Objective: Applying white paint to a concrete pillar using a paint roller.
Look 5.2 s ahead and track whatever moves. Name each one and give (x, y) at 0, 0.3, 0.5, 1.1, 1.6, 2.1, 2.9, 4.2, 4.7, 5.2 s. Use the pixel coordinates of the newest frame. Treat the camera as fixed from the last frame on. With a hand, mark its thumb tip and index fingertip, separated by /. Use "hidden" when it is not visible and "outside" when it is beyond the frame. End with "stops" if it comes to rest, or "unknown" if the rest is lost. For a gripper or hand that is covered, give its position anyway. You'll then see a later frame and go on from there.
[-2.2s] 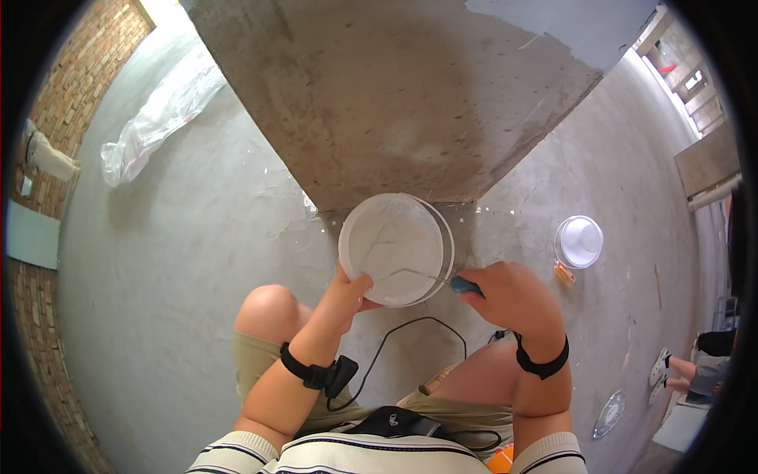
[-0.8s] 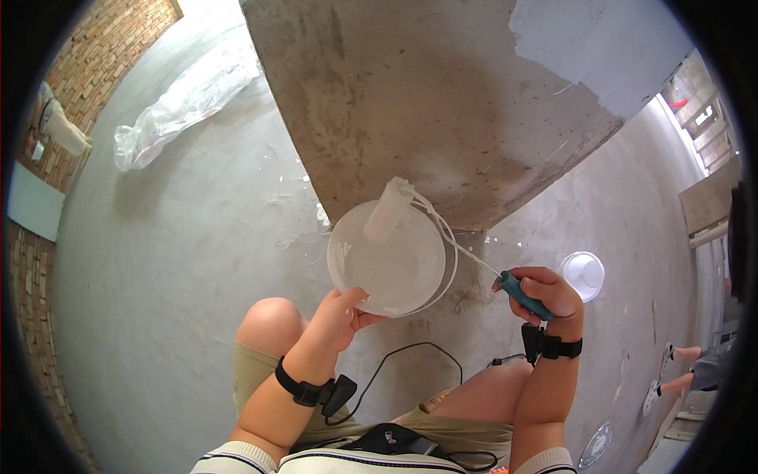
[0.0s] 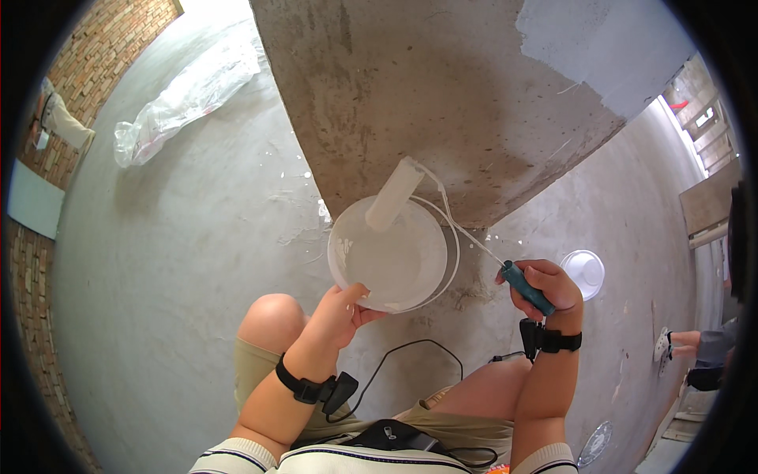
white paint bucket: (387, 255) (386, 252) (385, 251) (382, 248) (379, 245) (381, 246) (378, 246) stops
paint roller with teal handle: (451, 220) (449, 234) (450, 223) (462, 211) (442, 232) (432, 244) (419, 255) (433, 242) (433, 229) (424, 229)
right hand: (526, 267)/(502, 282) (520, 273)/(498, 281) (521, 271)/(497, 277) (531, 261)/(502, 278) (507, 287)/(490, 281) (505, 296)/(491, 280) (494, 305)/(488, 280) (501, 282)/(500, 264) (508, 276)/(511, 255) (505, 276)/(509, 255)

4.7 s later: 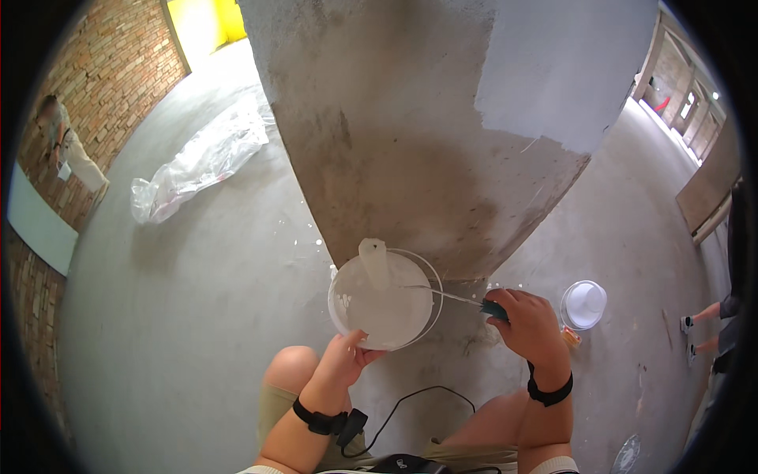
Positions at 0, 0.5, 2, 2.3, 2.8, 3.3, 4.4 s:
paint roller with teal handle: (424, 288) (416, 289) (433, 288) (432, 289) (420, 312) (429, 292) (430, 275)
right hand: (495, 320)/(494, 302) (491, 320)/(491, 301) (500, 322)/(488, 336) (499, 324)/(485, 340) (490, 339)/(487, 327) (496, 323)/(481, 338) (491, 328)/(478, 324)

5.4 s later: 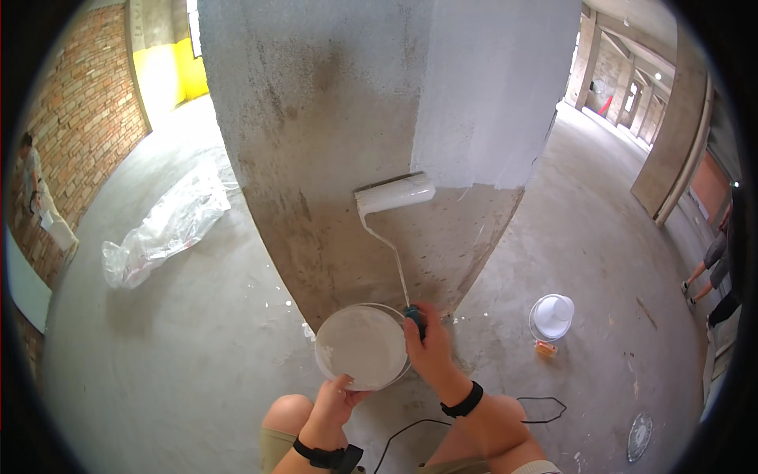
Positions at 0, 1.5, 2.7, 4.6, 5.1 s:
white paint bucket: (361, 347) (391, 343) (381, 346) (387, 349) (387, 349)
paint roller with teal handle: (392, 246) outside (386, 254) (460, 148) (434, 246)
left hand: (351, 373)/(356, 364) (375, 363)/(380, 359) (378, 372)/(380, 359) (371, 372)/(370, 363) (373, 371)/(373, 363)
right hand: (406, 323)/(414, 306) (434, 48)/(413, 68) (392, 320)/(388, 330) (461, 223)/(451, 238) (436, 304)/(433, 315)

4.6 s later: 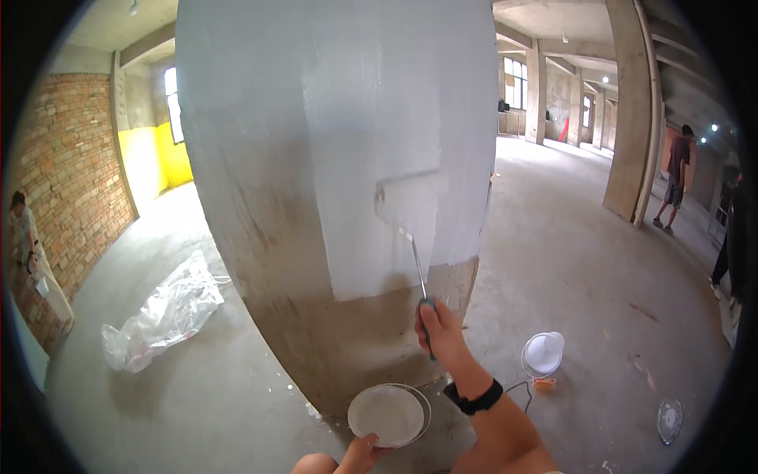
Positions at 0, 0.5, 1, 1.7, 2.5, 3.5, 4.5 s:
paint roller with teal handle: (411, 238) (408, 322) (414, 196) (409, 216) (363, 69) (372, 228) (379, 332)
right hand: (422, 302)/(417, 315) (418, 370)/(418, 379) (431, 264)/(426, 281) (424, 281)/(419, 295) (379, 126)/(368, 148) (385, 300)/(384, 312) (393, 385)/(394, 390)

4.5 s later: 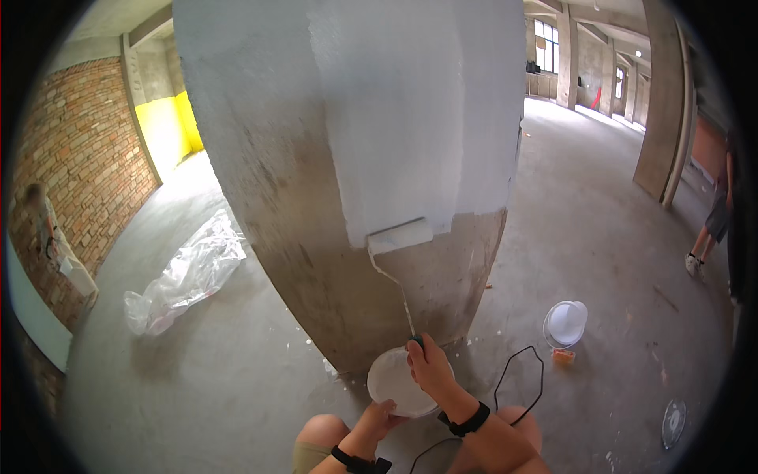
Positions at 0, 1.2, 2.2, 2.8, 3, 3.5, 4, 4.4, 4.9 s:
paint roller with teal handle: (399, 286) (466, 272) (475, 239) (481, 188) (480, 237) (492, 154) outside (488, 26) (484, 191)
right hand: (411, 344)/(412, 349) (473, 320)/(468, 331) (486, 293)/(481, 307) (497, 252)/(492, 269) (493, 289)/(488, 303) (512, 216)/(504, 236) (504, 34)/(498, 63) (513, 80)/(505, 108) (499, 252)/(491, 269)

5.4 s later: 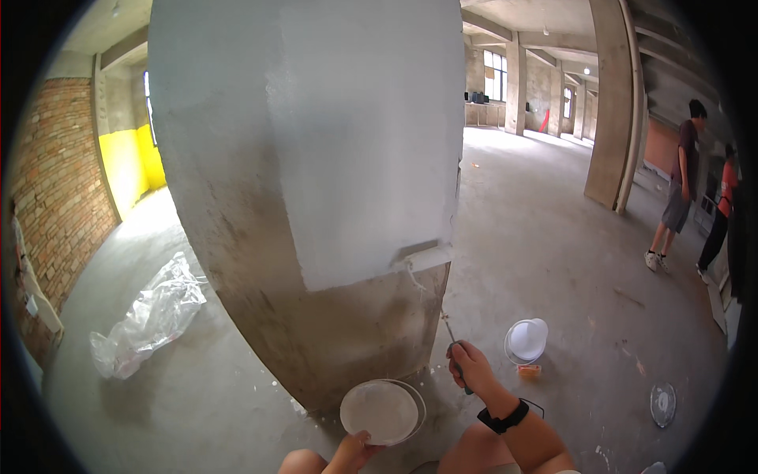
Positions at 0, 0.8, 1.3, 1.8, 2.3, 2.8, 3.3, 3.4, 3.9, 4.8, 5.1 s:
paint roller with teal handle: (437, 302) (469, 261) (475, 203) (474, 195) (463, 123) (470, 93) (348, 279) (349, 290) (343, 314) (322, 334) (322, 337)
left hand: (369, 435)/(369, 427) (374, 438)/(374, 428) (377, 434)/(377, 426) (373, 431)/(377, 426) (359, 429)/(366, 425) (355, 426)/(361, 421) (369, 433)/(367, 425) (368, 434)/(366, 427) (363, 440)/(360, 433) (372, 440)/(374, 433) (371, 440)/(371, 431)
right hand: (455, 344)/(449, 357) (487, 304)/(483, 319) (498, 251)/(495, 272) (497, 239)/(492, 261) (488, 167)/(484, 192) (478, 142)/(461, 162) (381, 346)/(380, 346) (381, 357)/(378, 357) (375, 373)/(374, 370) (360, 394)/(361, 382) (354, 394)/(355, 386)

